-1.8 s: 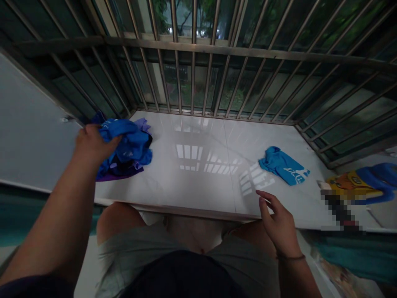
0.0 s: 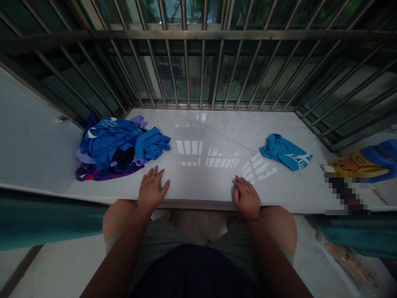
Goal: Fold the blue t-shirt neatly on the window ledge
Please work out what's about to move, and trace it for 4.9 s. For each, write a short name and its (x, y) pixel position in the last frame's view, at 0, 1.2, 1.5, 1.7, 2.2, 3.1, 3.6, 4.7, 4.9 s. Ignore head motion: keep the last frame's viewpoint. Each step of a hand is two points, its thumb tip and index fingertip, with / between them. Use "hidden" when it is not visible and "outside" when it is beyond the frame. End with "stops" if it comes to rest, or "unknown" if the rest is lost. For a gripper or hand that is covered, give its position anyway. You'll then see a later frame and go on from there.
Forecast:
blue t-shirt with chest logos: (151, 144) (151, 144) (153, 143) (159, 148) (164, 165) (189, 220) (187, 227) (208, 252) (207, 245)
left hand: (166, 181)/(163, 171) (141, 144)/(129, 139) (145, 147)/(143, 148) (149, 153)/(147, 158) (163, 185)/(163, 194) (198, 195)/(201, 188) (191, 191)/(194, 183) (216, 266)/(198, 261) unknown
right hand: (236, 189)/(232, 182) (237, 188)/(232, 183) (236, 188)/(231, 182) (236, 188)/(231, 183) (236, 187)/(232, 183) (195, 232)/(193, 232) (194, 244)/(191, 241) (236, 179)/(235, 171) (249, 176)/(246, 174)

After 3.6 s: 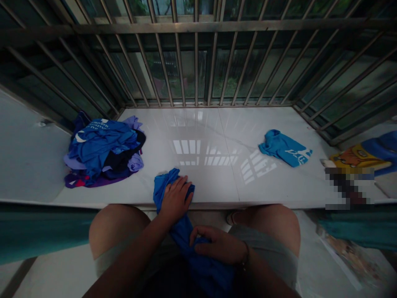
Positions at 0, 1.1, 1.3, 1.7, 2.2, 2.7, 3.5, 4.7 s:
blue t-shirt with chest logos: (186, 232) (208, 258) (208, 252) (207, 237) (209, 209) (213, 235) (192, 225) (221, 241)
left hand: (189, 192)/(192, 184) (217, 273)/(199, 268) unknown
right hand: (193, 251)/(190, 247) (236, 178)/(234, 170) (249, 175)/(246, 173) (208, 244)/(196, 212) (231, 211)/(225, 201) (214, 239)/(207, 225) (197, 257)/(189, 223) (235, 259)/(228, 248)

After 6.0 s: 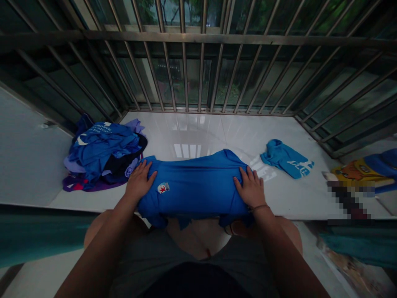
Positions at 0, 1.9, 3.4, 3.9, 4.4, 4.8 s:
blue t-shirt with chest logos: (195, 187) (219, 212) (197, 259) (193, 164) outside (196, 181)
left hand: (156, 172)/(152, 163) (171, 272)/(176, 256) (154, 261)/(154, 266) (108, 81)/(103, 94) (84, 73)/(81, 69) (153, 228)/(161, 210)
right hand: (235, 178)/(241, 169) (295, 229)/(286, 230) (242, 290)/(226, 262) (305, 92)/(303, 90) outside (252, 226)/(243, 220)

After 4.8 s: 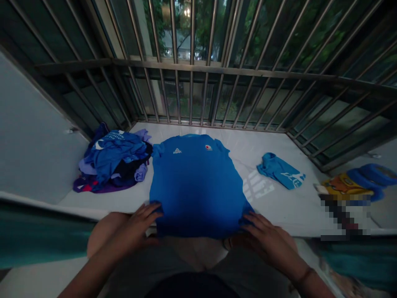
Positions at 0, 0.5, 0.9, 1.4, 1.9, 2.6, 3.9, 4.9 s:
blue t-shirt with chest logos: (197, 186) (192, 189) (198, 192) (208, 191) (204, 188) (206, 187) (208, 187) (210, 188)
left hand: (155, 232)/(163, 214) (183, 195)/(182, 195) (186, 208)/(187, 198) (192, 184)/(193, 174) (181, 161)/(179, 154) (164, 176)/(154, 178) (166, 183)/(168, 180) (188, 163)/(183, 156)
right hand: (249, 231)/(240, 224) (205, 191)/(204, 179) (225, 195)/(224, 183) (237, 186)/(235, 176) (230, 168)/(230, 160) stops

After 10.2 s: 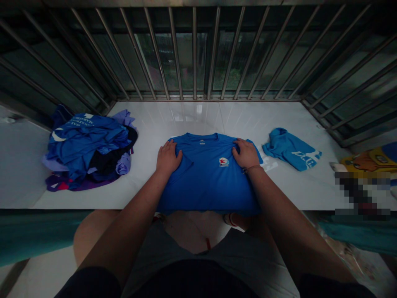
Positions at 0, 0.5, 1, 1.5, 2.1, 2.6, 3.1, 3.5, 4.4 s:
right hand: (233, 148)/(233, 142) (234, 147)/(235, 142) (243, 146)/(248, 145) (242, 147)/(246, 147) stops

